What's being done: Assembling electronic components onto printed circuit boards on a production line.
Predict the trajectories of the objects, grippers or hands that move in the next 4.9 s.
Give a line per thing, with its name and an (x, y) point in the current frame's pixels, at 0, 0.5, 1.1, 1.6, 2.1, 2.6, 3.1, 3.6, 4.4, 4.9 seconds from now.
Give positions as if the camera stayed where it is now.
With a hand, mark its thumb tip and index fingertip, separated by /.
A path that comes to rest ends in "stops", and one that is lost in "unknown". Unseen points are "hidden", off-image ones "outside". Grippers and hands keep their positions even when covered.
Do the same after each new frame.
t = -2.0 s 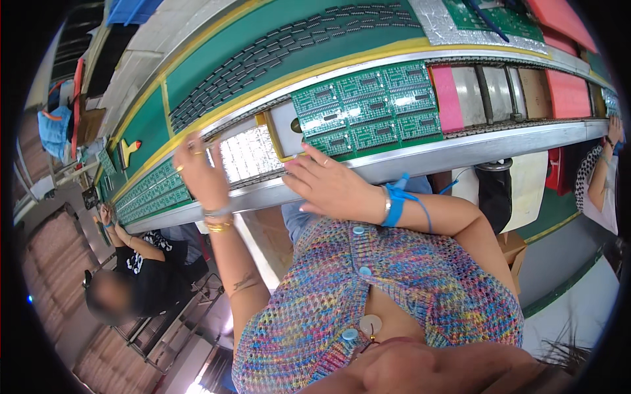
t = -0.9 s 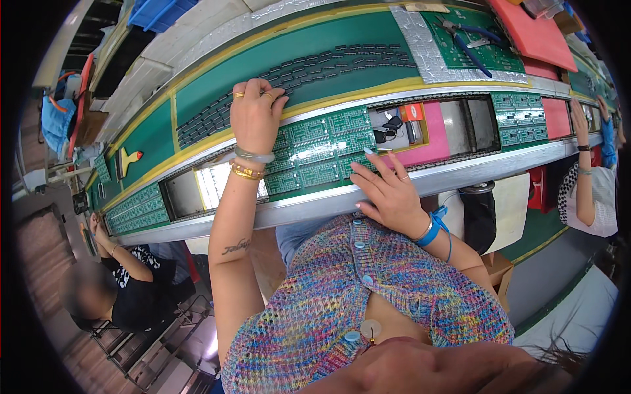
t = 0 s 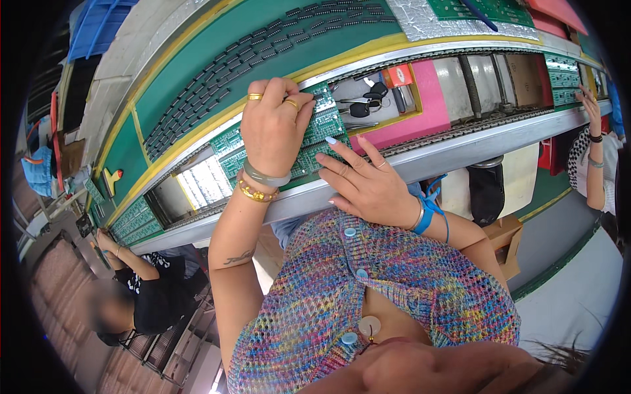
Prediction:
black IC chip: hidden hidden hidden (282, 47) (304, 77) (326, 124) stops
black IC chip: hidden hidden hidden hidden hidden hidden hidden (302, 42) (334, 152) (334, 151)
left hand: (309, 105)/(309, 99) (311, 104)/(310, 98) (309, 106)/(309, 100) (277, 52)/(273, 46) (295, 84)/(294, 79) (319, 130)/(320, 126) (306, 105)/(304, 100) (297, 52)/(294, 48) (327, 157)/(329, 151) (328, 156)/(328, 149)
right hand: (336, 201)/(326, 175) (335, 201)/(325, 174) (334, 202)/(324, 175) (336, 199)/(325, 175) (338, 199)/(328, 180) (336, 198)/(328, 184) (337, 197)/(329, 183) (340, 207)/(335, 195) (347, 218)/(345, 209) (347, 218)/(344, 210)

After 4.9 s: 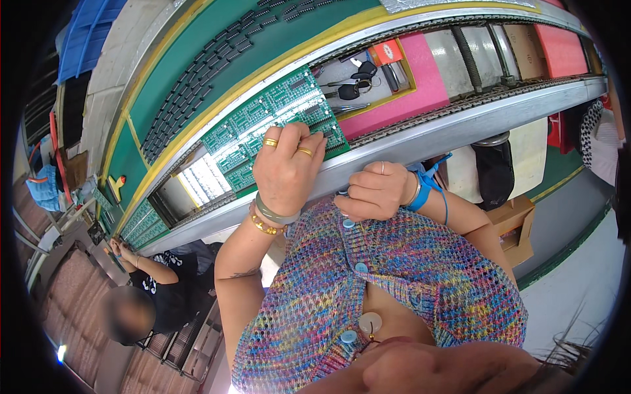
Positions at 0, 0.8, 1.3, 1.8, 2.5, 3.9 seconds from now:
green circuit board panel: (272, 129) (275, 127) (300, 113) stops
black IC chip: (325, 137) (327, 136) (359, 120) stops
black IC chip: hidden hidden hidden (293, 18) (283, 92) (286, 89)
left hand: (320, 143)/(319, 136) (318, 149)/(322, 137) (301, 59)/(299, 50) (291, 23)/(286, 15) (281, 100)/(277, 94) (287, 126)/(285, 119)

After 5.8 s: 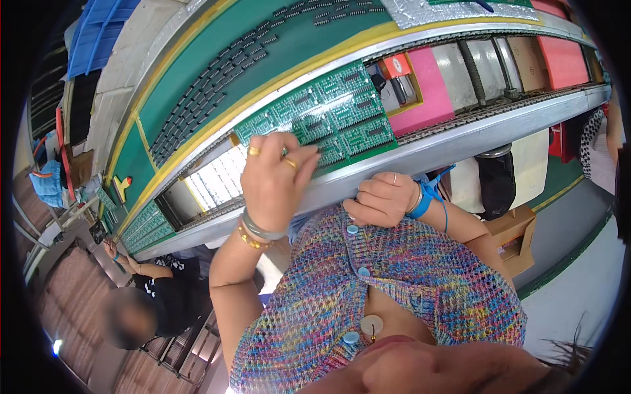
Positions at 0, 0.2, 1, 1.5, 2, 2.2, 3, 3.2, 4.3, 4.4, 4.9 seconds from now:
green circuit board panel: (317, 120) (317, 120) (317, 120) (318, 120) (344, 112) stops
black IC chip: (319, 151) (328, 156) (325, 153) (359, 138) stops
black IC chip: hidden hidden hidden hidden (323, 23) (322, 26) (290, 108) stops
black IC chip: hidden hidden hidden hidden hidden hidden hidden hidden (316, 34) (306, 87) (300, 133)
left hand: (311, 152)/(312, 143) (322, 165)/(322, 156) (319, 167)/(323, 154) (295, 152)/(312, 121) (316, 29)/(316, 20) (314, 33)/(312, 25) (286, 116)/(283, 109) (286, 117)/(284, 110) (309, 43)/(306, 34) (298, 95)/(296, 86) (294, 141)/(293, 134)

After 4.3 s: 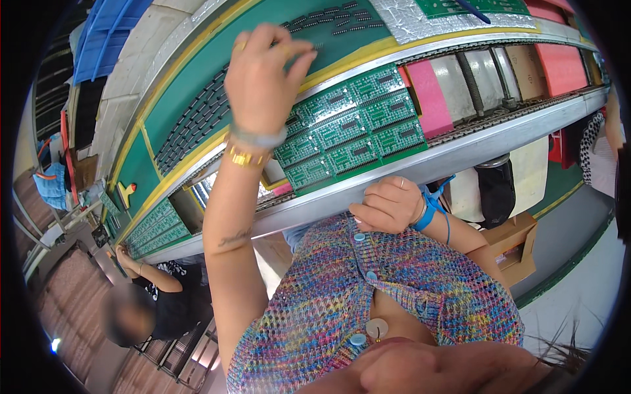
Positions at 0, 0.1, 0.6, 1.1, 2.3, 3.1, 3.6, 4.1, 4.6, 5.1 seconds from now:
green circuit board panel: (346, 126) (346, 126) (346, 126) (346, 126) (346, 126) (346, 126) (346, 126) (346, 126) (346, 126) (354, 116)
black IC chip: (317, 48) (308, 101) (302, 145) (301, 146) hidden (300, 144) (300, 144) (300, 144) (300, 144) hidden
black IC chip: hidden hidden hidden hidden (319, 142) (315, 169) (314, 168) (316, 167) (313, 168) hidden
left hand: (310, 58)/(307, 49) (300, 109)/(297, 101) (296, 153)/(295, 146) (296, 154)/(295, 147) (307, 150)/(308, 144) (309, 177)/(309, 170) (308, 176)/(308, 171) (307, 175)/(307, 171) (307, 186)/(309, 172) (173, 202)/(160, 207)

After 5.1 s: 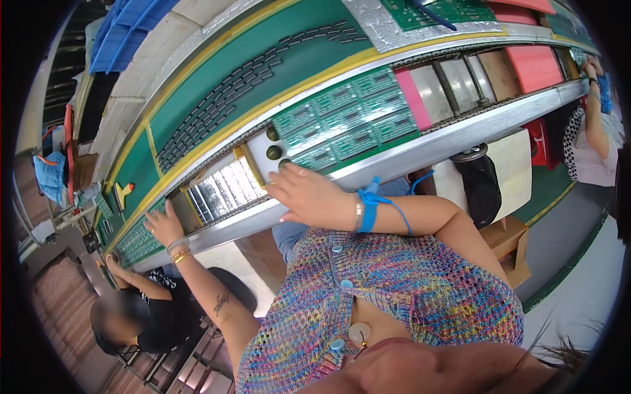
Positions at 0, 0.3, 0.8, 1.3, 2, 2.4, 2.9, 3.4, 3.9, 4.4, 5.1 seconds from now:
green circuit board panel: (345, 118) (453, 85) (462, 81) stops
green circuit board panel: (148, 231) (168, 209) (289, 142) (305, 139) stops
black IC chip: hidden hidden hidden (346, 40) (331, 95) stops
black IC chip: hidden hidden hidden hidden hidden hidden hidden (331, 41) (333, 130) stops
left hand: (169, 205)/(155, 210) (181, 202)/(171, 204) (303, 162)/(285, 134) (338, 49)/(337, 40) (317, 112)/(317, 105) (318, 114)/(319, 107) (316, 115)/(319, 106) (326, 45)/(324, 40) (326, 138)/(328, 129) (328, 135)/(329, 127) (347, 54)/(345, 48)
right hand: (286, 218)/(270, 189) (405, 139)/(395, 120) (457, 110)/(462, 91) (374, 180)/(369, 165) (367, 185)/(360, 172) (367, 183)/(360, 173) stops

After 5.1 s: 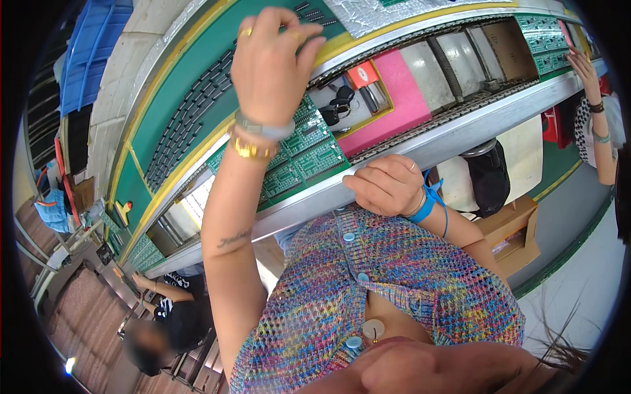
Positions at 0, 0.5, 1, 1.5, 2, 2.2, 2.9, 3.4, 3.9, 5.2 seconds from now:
green circuit board panel: (281, 154) (281, 154) (281, 154) (281, 154) (281, 154) (281, 154) (309, 128) (317, 130) stops
black IC chip: hidden (321, 107) (326, 154) (324, 155) (328, 153) (326, 154) (354, 141) (375, 131) hidden hidden
black IC chip: hidden hidden hidden hidden hidden hidden hidden (321, 18) (295, 68) (301, 103)
left hand: (316, 43)/(312, 37) (310, 116)/(310, 109) (320, 162)/(319, 155) (320, 184)/(327, 162) (325, 160)/(324, 152) (322, 168)/(325, 154) (356, 183)/(360, 140) (312, 25)/(312, 16) (287, 80)/(285, 74) (294, 108)/(289, 104)

